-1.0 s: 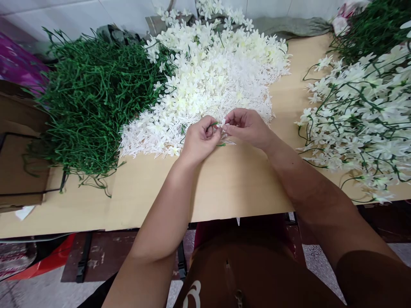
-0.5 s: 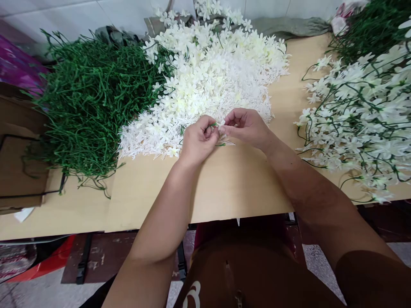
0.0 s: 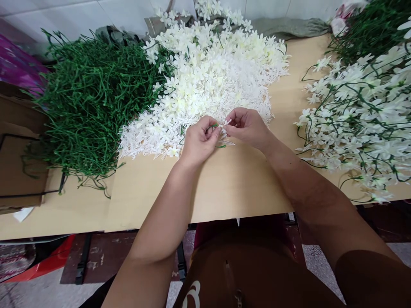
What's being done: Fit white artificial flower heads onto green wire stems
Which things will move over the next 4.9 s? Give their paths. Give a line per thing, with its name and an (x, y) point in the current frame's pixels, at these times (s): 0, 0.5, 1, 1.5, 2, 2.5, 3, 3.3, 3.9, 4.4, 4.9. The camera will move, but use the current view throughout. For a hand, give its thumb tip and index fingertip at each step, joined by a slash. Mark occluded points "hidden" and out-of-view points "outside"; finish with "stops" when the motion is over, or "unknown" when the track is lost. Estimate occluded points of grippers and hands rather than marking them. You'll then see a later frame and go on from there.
forked green wire stem: (216, 135) (215, 134) (214, 135) (211, 132) (206, 130) (206, 131) (208, 130) (212, 132) (212, 132) (213, 132) (216, 137)
left hand: (222, 130)/(218, 131) (225, 126)/(216, 130) (228, 124)/(215, 129) (221, 124)/(211, 130) (214, 124)/(206, 130) (211, 124)/(203, 129) (216, 126)/(207, 131) (220, 128)/(210, 133) (225, 128)/(213, 133) (226, 122)/(217, 129) (221, 123)/(217, 136)
right hand: (223, 129)/(227, 125) (222, 131)/(225, 127) (220, 130)/(225, 126) (222, 126)/(226, 123) (231, 103)/(238, 112) (232, 142)/(233, 143) (224, 122)/(228, 118) (220, 118)/(230, 120) (215, 125)/(225, 126) (216, 125)/(228, 124) (225, 118)/(230, 121)

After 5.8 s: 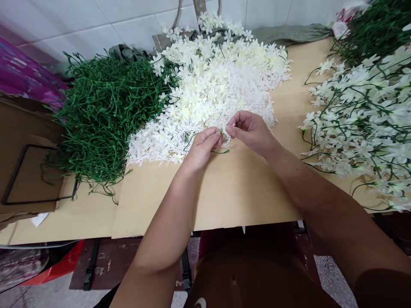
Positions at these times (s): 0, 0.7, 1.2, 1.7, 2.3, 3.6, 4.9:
right hand: (221, 132)/(230, 129) (217, 135)/(226, 132) (221, 138)/(225, 137) (222, 138)/(227, 138) (219, 138)/(227, 135) (227, 135)/(228, 133) (223, 135)/(231, 141)

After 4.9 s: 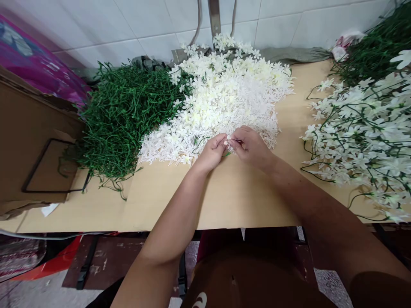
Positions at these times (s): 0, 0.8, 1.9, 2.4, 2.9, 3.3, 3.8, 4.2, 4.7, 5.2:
forked green wire stem: (226, 151) (225, 148) (230, 154) (229, 179) stops
small white spiky flower piece: (228, 141) (236, 138) (234, 144) hidden hidden hidden hidden hidden hidden hidden
small white spiky flower piece: hidden hidden hidden hidden hidden (229, 119) (224, 129) (218, 128) (219, 121) (219, 113)
left hand: (236, 137)/(224, 149) (231, 133)/(226, 145) (236, 142)/(228, 153) (198, 115)/(203, 135) (198, 116)/(202, 134) (201, 118)/(204, 135) (229, 130)/(224, 136) (226, 130)/(219, 137) (212, 125)/(209, 130) (206, 124)/(206, 126)
right hand: (230, 141)/(238, 146) (236, 139)/(238, 140) (237, 146)/(238, 147) (243, 149)/(247, 149) (224, 128)/(223, 130) (229, 117)/(232, 117) (219, 120)/(226, 118) (213, 127)/(221, 125) (216, 124)/(219, 125) (217, 116)/(220, 117)

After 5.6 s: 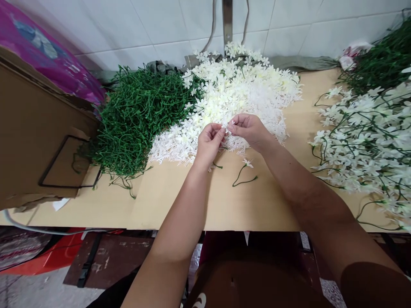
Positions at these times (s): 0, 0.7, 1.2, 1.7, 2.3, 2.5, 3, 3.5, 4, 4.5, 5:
forked green wire stem: (238, 181) (238, 181) (238, 181) (238, 181) (238, 181) (238, 181) (238, 181) (238, 181) (238, 181) (243, 166) (254, 154)
white six-petal flower head: (248, 163) (248, 163) (248, 163) (248, 163) (248, 163) (248, 163) (248, 163) (248, 163) (248, 163) (252, 180) (251, 172)
small white spiky flower piece: (227, 129) (227, 130) (225, 126) (225, 128) (230, 127) (227, 129) (224, 129) (224, 129) (256, 159) (258, 158) (259, 158)
left hand: (229, 126)/(223, 129) (231, 127)/(221, 130) (229, 127)/(219, 126) (230, 129)/(219, 126) (231, 130)/(223, 128) (230, 128)/(223, 131) (226, 126)/(220, 132) (227, 127)/(221, 132) (228, 125)/(221, 131) (245, 142)/(241, 145) (252, 162)/(256, 160)
right hand: (221, 127)/(231, 128) (222, 128)/(229, 129) (227, 124)/(231, 125) (223, 128)/(229, 130) (223, 122)/(235, 124) (220, 124)/(231, 125) (218, 129)/(228, 128) (219, 131)/(227, 127) (253, 163)/(257, 164) (253, 177)/(251, 183) (255, 160)/(260, 159)

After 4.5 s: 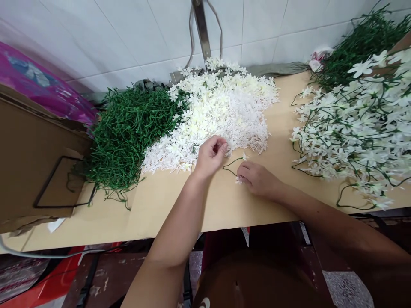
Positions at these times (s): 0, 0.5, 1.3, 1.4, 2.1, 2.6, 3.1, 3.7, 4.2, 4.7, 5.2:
forked green wire stem: (230, 167) (238, 154) (227, 144) (228, 144) (230, 146) (229, 147) (227, 151) (226, 150) (226, 150) (231, 147) (229, 147)
white six-petal flower head: (240, 179) (237, 171) (232, 159) (227, 157) (230, 162) (233, 156) (234, 159) (233, 155) (234, 155) (234, 158) (234, 158)
small white spiky flower piece: (241, 158) (243, 157) (234, 138) (235, 140) (234, 143) (233, 144) (232, 148) (231, 146) stops
left hand: (228, 144)/(225, 147) (238, 162)/(241, 159) (229, 142)/(226, 149) (230, 143)/(227, 149) (231, 144)/(229, 152) (232, 143)/(226, 154) (234, 145)/(226, 155) (232, 141)/(225, 153) (233, 143)/(227, 154) stops
right hand: (240, 176)/(239, 181) (240, 159)/(245, 158) (233, 138)/(236, 139) (235, 139)/(238, 139) (235, 142)/(238, 143) (232, 147)/(237, 146) (228, 155)/(236, 150) (226, 151)/(235, 148) (225, 153)/(235, 150) (231, 145)/(237, 143) (234, 147)/(238, 146)

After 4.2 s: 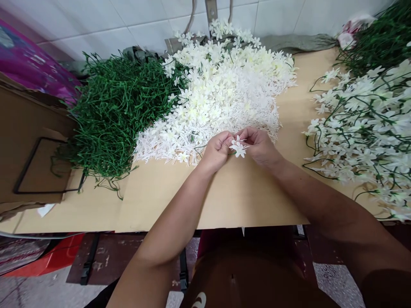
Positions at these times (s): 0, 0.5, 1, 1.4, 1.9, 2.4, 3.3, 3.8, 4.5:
forked green wire stem: (231, 144) (236, 140) (235, 141) (236, 146) (242, 139) hidden hidden hidden hidden
white six-petal flower head: (239, 148) (239, 152) (239, 153) (238, 159) (231, 159) hidden hidden hidden hidden
small white spiky flower piece: (237, 139) (241, 134) (240, 137) (240, 143) (248, 135) hidden hidden hidden hidden
thin green wire stem: hidden hidden hidden hidden hidden hidden hidden (190, 51) (212, 136)
left hand: (240, 135)/(231, 148) (240, 133)/(232, 146) (241, 136)/(233, 150) (244, 143)/(232, 156) (238, 135)/(235, 147) (236, 136)/(237, 146) (227, 137)/(231, 145) (219, 124)/(226, 129) (193, 111)/(202, 112)
right hand: (229, 147)/(240, 143) (238, 137)/(244, 136) (241, 140)/(245, 139) (238, 153)/(243, 145) (249, 133)/(260, 130) unknown

